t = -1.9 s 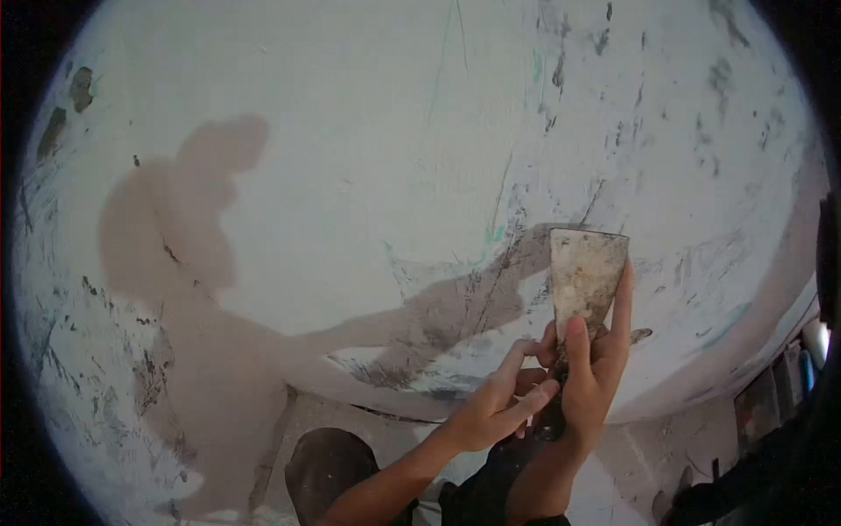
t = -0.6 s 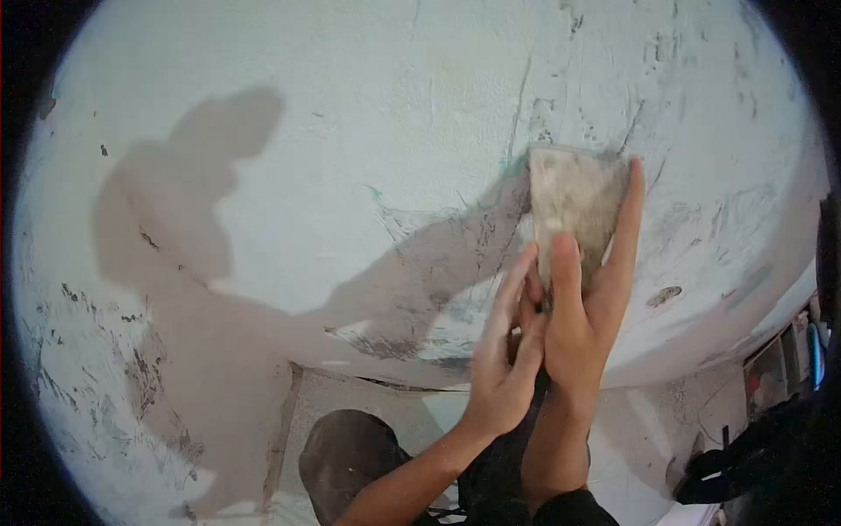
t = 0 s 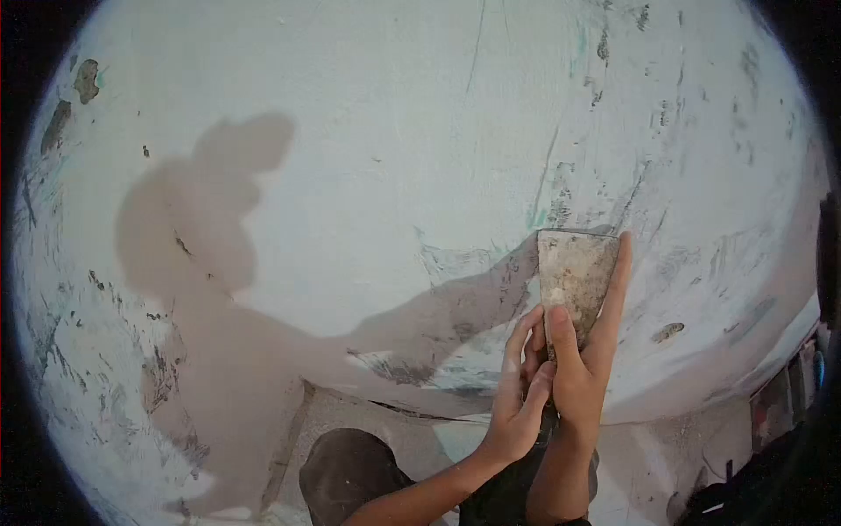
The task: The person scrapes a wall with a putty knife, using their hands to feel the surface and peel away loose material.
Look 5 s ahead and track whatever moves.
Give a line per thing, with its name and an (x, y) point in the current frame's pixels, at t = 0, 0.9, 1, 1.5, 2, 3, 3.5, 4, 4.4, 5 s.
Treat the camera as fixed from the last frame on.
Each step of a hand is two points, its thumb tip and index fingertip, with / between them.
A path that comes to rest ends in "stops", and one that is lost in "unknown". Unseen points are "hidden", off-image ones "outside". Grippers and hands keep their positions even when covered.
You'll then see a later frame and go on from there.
metal putty knife with black handle: (570, 320) (571, 315) (567, 317) (567, 307) (566, 314) (572, 311) (572, 303) (543, 415) (478, 416) (449, 426)
left hand: (549, 363)/(527, 309) (544, 368)/(530, 313) (543, 367)/(527, 314) (547, 359)/(524, 308) (541, 358)/(521, 305) (547, 359)/(526, 305) (546, 355)/(527, 299) (499, 458)/(500, 416) (476, 443)/(490, 419) (443, 422)/(482, 404)
right hand: (563, 305)/(614, 245) (570, 300)/(616, 241) (568, 301)/(616, 241) (572, 298)/(606, 242) (571, 295)/(620, 237) (576, 295)/(616, 237) (575, 290)/(617, 234) (595, 456)/(637, 379) (565, 428)/(604, 389) (665, 444)/(657, 369)

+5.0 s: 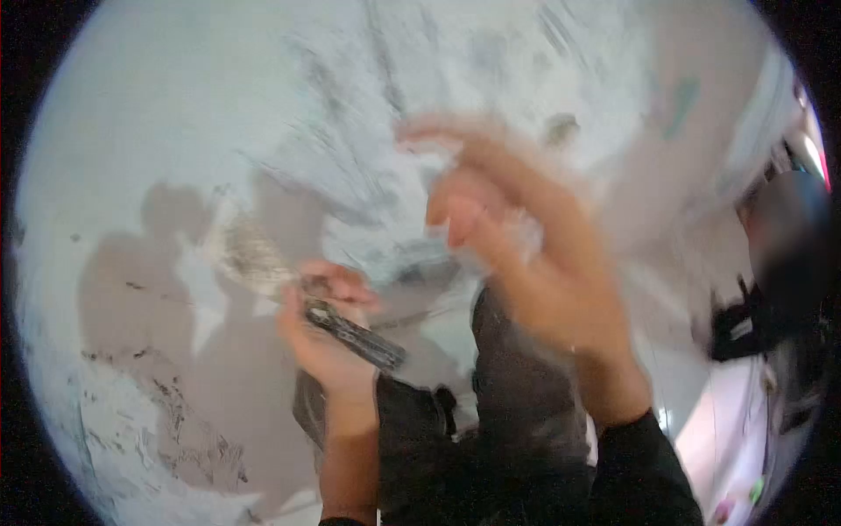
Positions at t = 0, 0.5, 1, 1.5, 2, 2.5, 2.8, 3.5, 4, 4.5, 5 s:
metal putty knife with black handle: (289, 289) (274, 285) (340, 297) (314, 108) (378, 126) (359, 144) (361, 136) (336, 121) (351, 183) (341, 148) (362, 134)
left hand: (280, 286)/(315, 259) (284, 288)/(311, 271) (322, 302)/(364, 289) (301, 120)/(367, 119) (310, 154)/(283, 102) (345, 173)/(319, 98) (337, 161)/(321, 91) (315, 146)/(307, 77) (319, 201)/(317, 132) (284, 165)/(264, 125) (311, 161)/(302, 98)
right hand: (463, 215)/(440, 140) (498, 251)/(504, 194) (471, 265)/(471, 210) (285, 118)/(375, 39) (386, 154)/(407, 76) (350, 161)/(390, 87) (355, 153)/(393, 84) (328, 136)/(374, 56) (349, 221)/(357, 117) (408, 205)/(381, 122) (424, 189)/(397, 119)

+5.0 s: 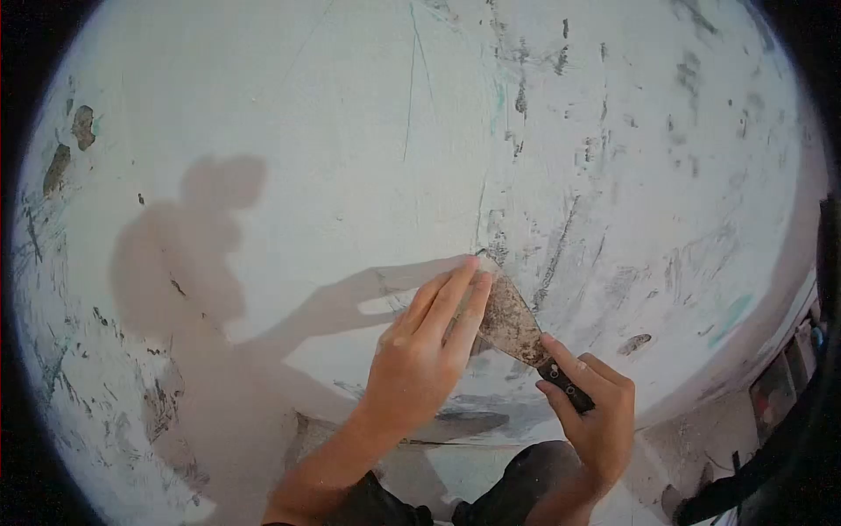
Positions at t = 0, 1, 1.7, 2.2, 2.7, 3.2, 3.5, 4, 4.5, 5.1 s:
metal putty knife with black handle: (520, 334) (511, 343) (505, 346) (496, 337) (495, 344) (490, 329) (490, 334) (496, 319) (496, 324) (502, 313)
left hand: (460, 329)/(485, 279) (455, 326)/(493, 274) (455, 323)/(494, 270) (453, 314)/(490, 262) (459, 311)/(499, 260) (438, 305)/(492, 253) (438, 304)/(495, 251) (450, 291)/(503, 234) (445, 294)/(496, 232) (456, 281)/(498, 216)
right hand: (546, 392)/(553, 334) (516, 388)/(535, 337) (510, 387)/(525, 340) (502, 386)/(522, 339) (500, 387)/(518, 343) (497, 382)/(519, 334) (492, 381)/(514, 337) (496, 369)/(523, 321) (500, 367)/(523, 318) (505, 366)/(529, 311)

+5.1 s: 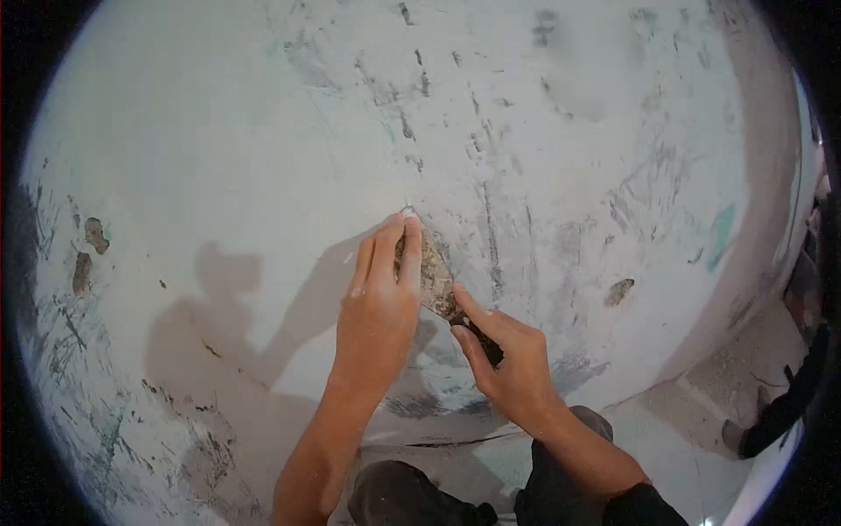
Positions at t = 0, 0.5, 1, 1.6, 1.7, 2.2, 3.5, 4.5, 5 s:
metal putty knife with black handle: (440, 293) (439, 294) (510, 414) (513, 438) (536, 378) (488, 242) (480, 278) (480, 428) (500, 422)
left hand: (401, 279)/(413, 222) (396, 278)/(413, 218) (396, 299)/(398, 227) (401, 336)/(399, 291) (409, 340)/(407, 292) (463, 269)/(461, 203) (458, 285)/(459, 225) (456, 405)/(454, 387) (477, 420)/(479, 409)
right hand: (460, 335)/(461, 286) (461, 329)/(461, 282) (531, 436)/(533, 403) (552, 424)/(550, 397) (564, 410)/(563, 375) (519, 319)/(523, 254) (504, 344)/(507, 288) (512, 439)/(506, 408) (548, 394)/(537, 393)

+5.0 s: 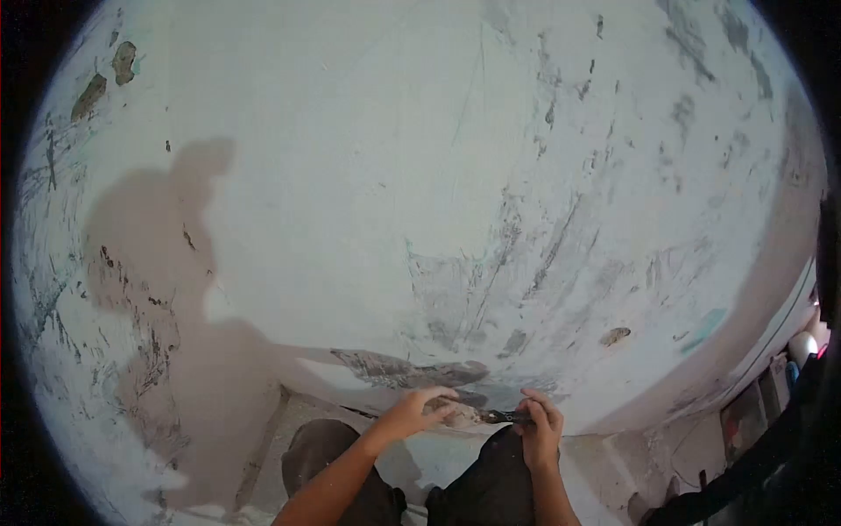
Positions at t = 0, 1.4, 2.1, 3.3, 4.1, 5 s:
metal putty knife with black handle: (476, 416) (569, 262) (569, 264) (581, 304) (552, 292) (553, 305)
left hand: (455, 408)/(455, 396) (451, 388)/(455, 383) (455, 391)/(460, 387) (444, 385)/(448, 381) stops
right hand: (530, 403)/(520, 399) (691, 317)/(649, 323) (683, 310)/(648, 324) (678, 372)/(637, 378) (657, 358)/(623, 370) (653, 370)/(615, 379)

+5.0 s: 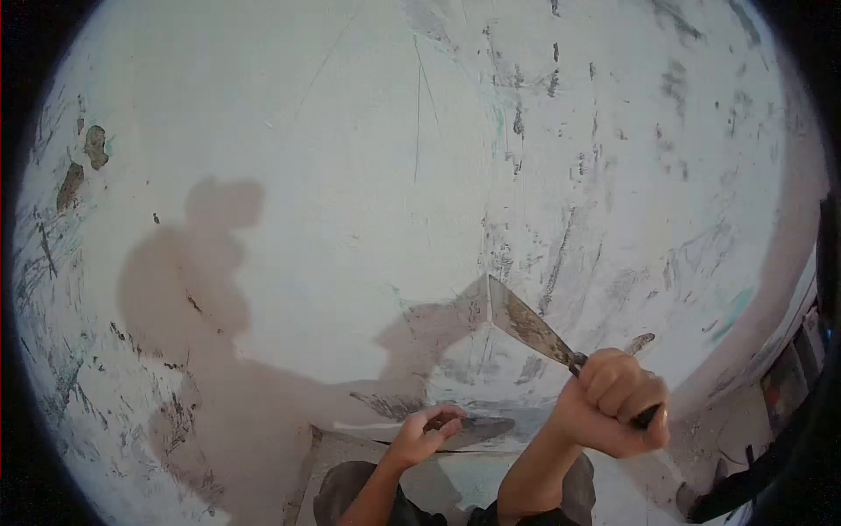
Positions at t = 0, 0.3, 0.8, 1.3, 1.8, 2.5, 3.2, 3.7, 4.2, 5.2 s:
metal putty knife with black handle: (552, 345) (564, 309) (558, 311) (564, 312) (570, 303) (579, 315) (588, 322) (578, 324) (491, 373) (442, 426)
left hand: (458, 421)/(462, 415) (458, 421)/(462, 414) (458, 421)/(461, 414) (459, 421)/(461, 414) (459, 422)/(462, 416) (460, 424)/(463, 416) (462, 424)/(464, 417) (463, 424)/(465, 417) (462, 426)/(464, 417) (452, 438)/(462, 399)
right hand: (670, 408)/(629, 417) (699, 371)/(651, 382) (703, 381)/(649, 389) (701, 367)/(650, 381) (712, 363)/(659, 377) (709, 380)/(651, 385) (724, 391)/(672, 397) (716, 378)/(667, 389) (612, 428)/(563, 430) (508, 472)/(506, 477)

